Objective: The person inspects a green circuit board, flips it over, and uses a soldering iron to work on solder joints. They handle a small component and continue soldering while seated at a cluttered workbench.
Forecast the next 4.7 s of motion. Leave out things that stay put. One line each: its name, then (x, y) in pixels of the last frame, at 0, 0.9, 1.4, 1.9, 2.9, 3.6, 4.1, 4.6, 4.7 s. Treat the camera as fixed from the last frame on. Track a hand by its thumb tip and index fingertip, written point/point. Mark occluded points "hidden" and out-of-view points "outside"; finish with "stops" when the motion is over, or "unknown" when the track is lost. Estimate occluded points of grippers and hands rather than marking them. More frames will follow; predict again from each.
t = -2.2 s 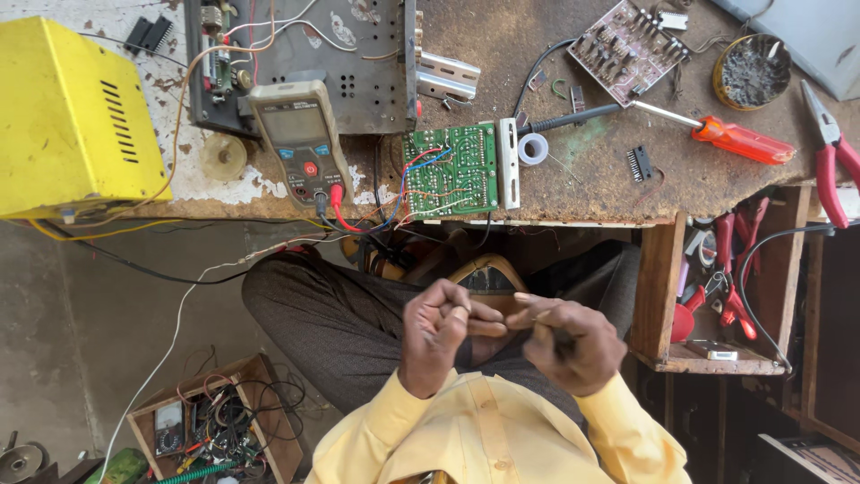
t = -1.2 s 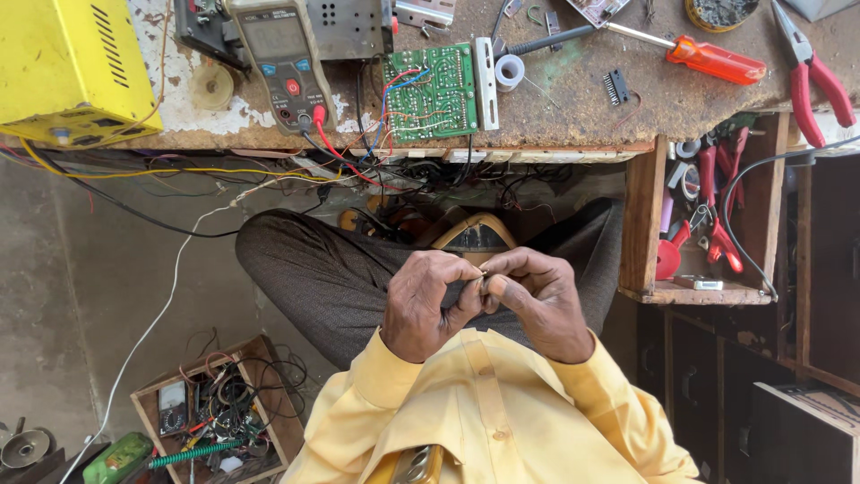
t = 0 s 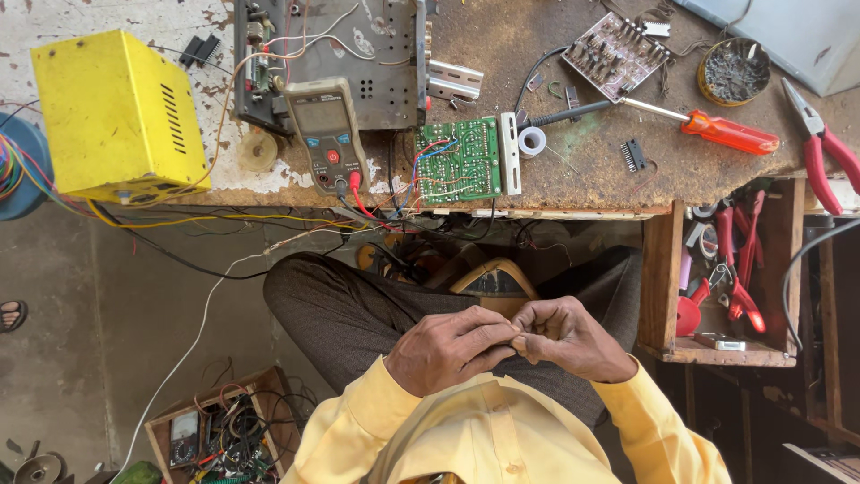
circuit board with metal heatsink: (466, 160) (466, 160) (466, 160) (466, 160) (469, 152) (427, 220) (377, 275) stops
tiny electronic component: (517, 332) (503, 304) (501, 306) (500, 304) (520, 258) (492, 265) hidden hidden hidden
left hand: (509, 356)/(512, 332) (494, 322)/(499, 302) (491, 316)/(491, 299) (499, 317)/(490, 299) (453, 200)/(461, 158) (451, 289)/(401, 171) (420, 329)/(372, 221) (421, 322)/(370, 220) (424, 319)/(370, 220)
right hand: (518, 343)/(516, 340) (507, 310)/(505, 309) (508, 310)/(507, 309) (503, 311)/(507, 310) (531, 255)/(528, 253) (501, 266)/(502, 256) (425, 320)/(418, 300) (423, 330)/(411, 301) (422, 328)/(411, 300)

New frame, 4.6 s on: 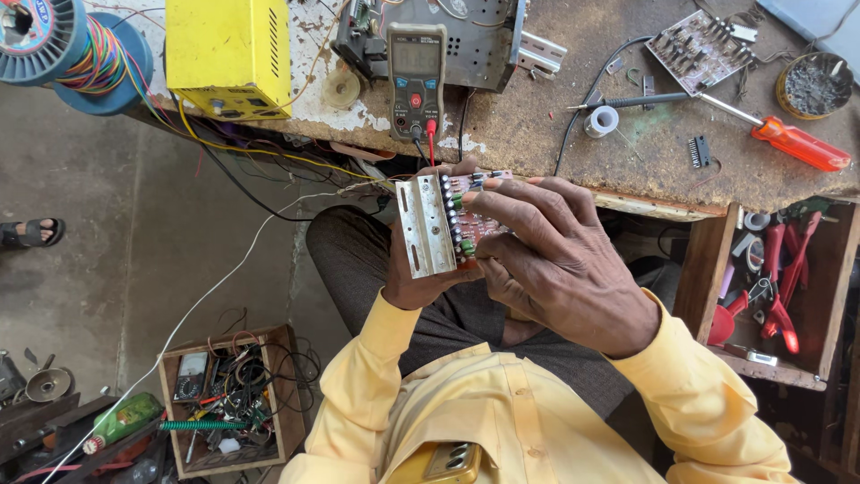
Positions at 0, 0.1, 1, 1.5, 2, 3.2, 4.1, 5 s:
left hand: (484, 271)/(448, 166) (488, 269)/(447, 167) (503, 254)/(436, 169) (499, 255)/(443, 168) (502, 251)/(443, 167) (503, 247)/(446, 164) (503, 249)/(447, 163) (506, 243)/(443, 164)
right hand: (487, 276)/(483, 245) (487, 275)/(483, 244) (491, 257)/(490, 235) (490, 260)/(488, 235) (490, 256)/(492, 237) (498, 257)/(484, 229) stops

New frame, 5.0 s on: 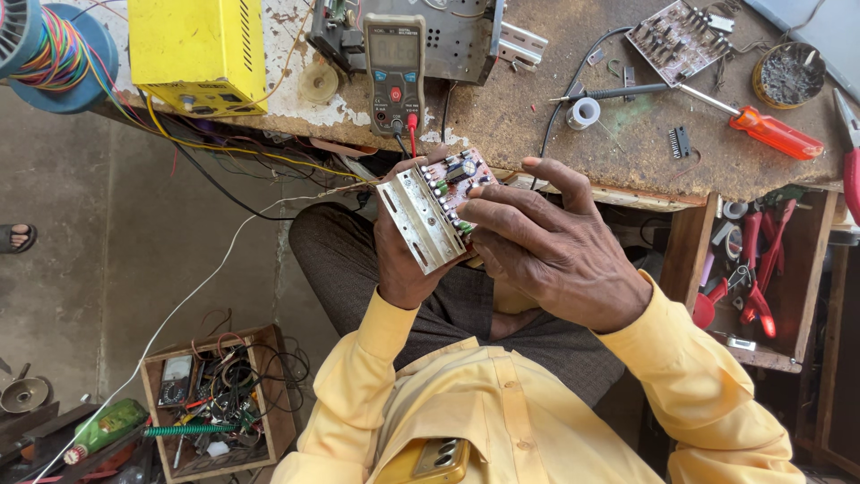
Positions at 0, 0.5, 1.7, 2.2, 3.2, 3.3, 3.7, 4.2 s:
circuit board with metal heatsink: (438, 208) (442, 212) (459, 234) (459, 240) (438, 224) (438, 228) (448, 230) (469, 223)
left hand: (491, 238)/(425, 158) (483, 251)/(421, 163) (473, 284)/(441, 229) (476, 282)/(440, 235) (450, 270)/(417, 224) (449, 267)/(415, 223) (456, 271)/(423, 225) (461, 265)/(431, 211)
right hand: (488, 253)/(475, 240) (488, 259)/(481, 233) (512, 261)/(514, 242) (514, 276)/(519, 256) (532, 253)/(534, 234) (515, 262)/(513, 250) (473, 289)/(467, 276) (480, 290)/(473, 272)

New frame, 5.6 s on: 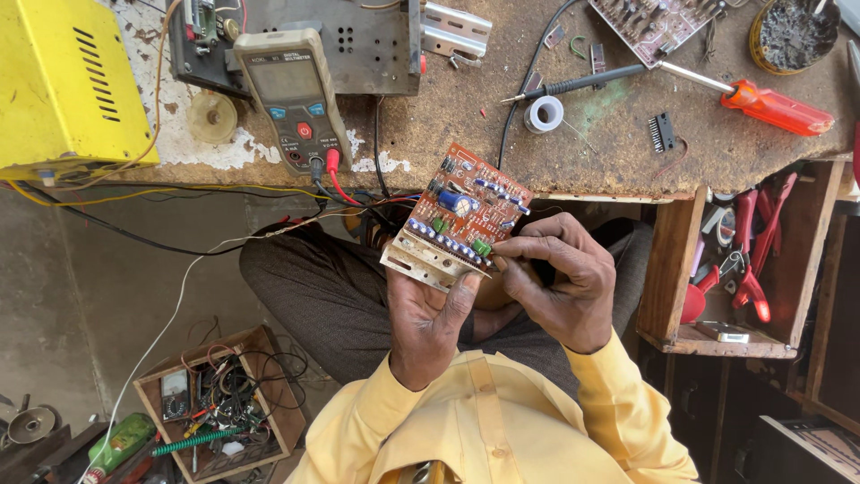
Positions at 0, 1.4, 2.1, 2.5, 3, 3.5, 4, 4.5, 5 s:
circuit board with metal heatsink: (457, 219) (459, 224) (453, 225) (453, 223) (453, 225) (449, 227) (446, 229) (441, 234) (440, 235)
left hand: (471, 282)/(434, 229) (468, 286)/(436, 236) (467, 286)/(439, 240) (464, 285)/(436, 237) (467, 285)/(437, 242) (460, 286)/(433, 239) (443, 284)/(422, 222) stops
right hand: (505, 266)/(504, 244) (506, 269)/(503, 249) (500, 273)/(497, 248) (499, 272)/(510, 247) (495, 268)/(497, 242) (492, 270)/(488, 245) (510, 264)/(534, 228) (481, 280)/(474, 256) (475, 276)/(478, 254)

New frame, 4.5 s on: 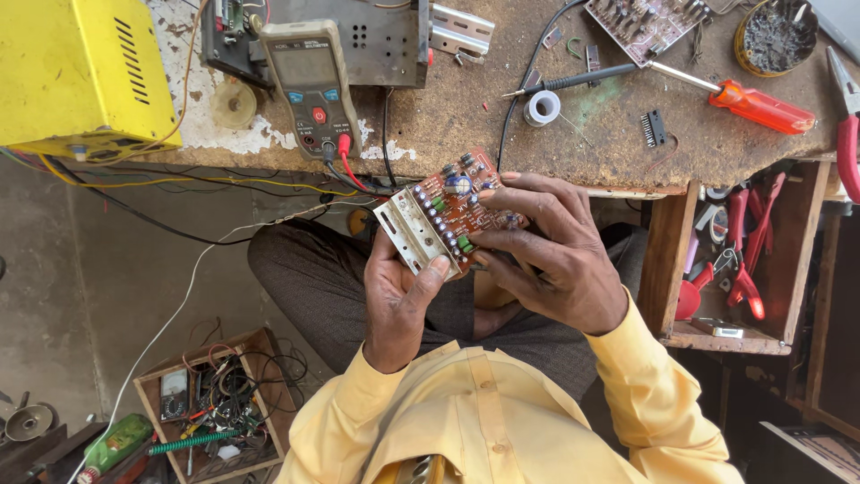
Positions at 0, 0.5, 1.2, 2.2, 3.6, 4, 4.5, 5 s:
left hand: (441, 261)/(425, 207) (444, 262)/(425, 211) (445, 263)/(420, 208) (441, 262)/(426, 207) (437, 263)/(414, 213) (436, 270)/(413, 217) (443, 274)/(421, 224) (444, 276)/(422, 226)
right hand: (484, 262)/(479, 238) (479, 259)/(481, 237) (482, 265)/(476, 237) (482, 260)/(484, 240) (496, 266)/(494, 248) (484, 292)/(475, 268) (489, 298)/(483, 267) (493, 297)/(483, 270)

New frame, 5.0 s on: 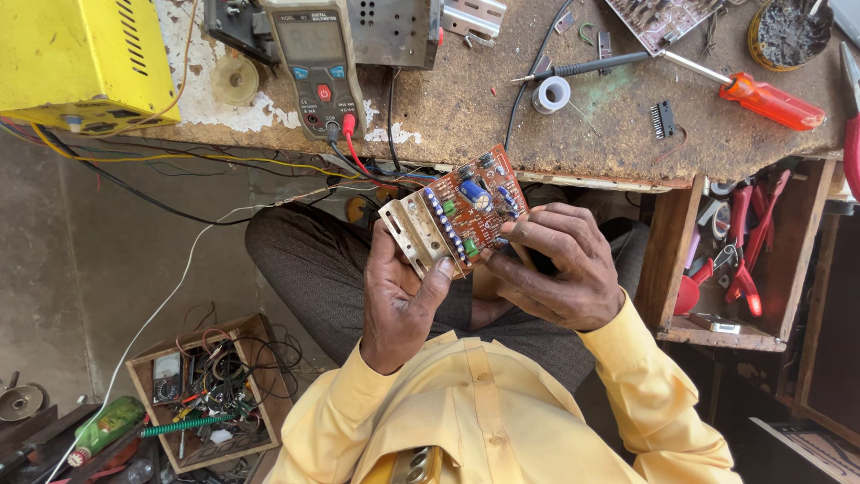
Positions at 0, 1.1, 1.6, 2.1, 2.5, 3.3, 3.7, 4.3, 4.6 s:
circuit board with metal heatsink: (454, 215) (445, 214) (441, 215) (438, 216) (439, 217) (440, 215) (444, 224) (448, 233) (447, 233)
left hand: (449, 264)/(428, 213) (457, 269)/(424, 228) (457, 269)/(424, 230) (455, 271)/(424, 235) (454, 270)/(425, 232) (456, 271)/(422, 232) (463, 274)/(423, 237) (464, 281)/(427, 245) (462, 283)/(427, 247)
right hand: (497, 287)/(489, 259) (494, 259)/(499, 231) (483, 255)/(486, 232) (476, 255)/(480, 234) (479, 254)/(482, 237) (492, 252)/(504, 234) (486, 256)/(496, 239) stops

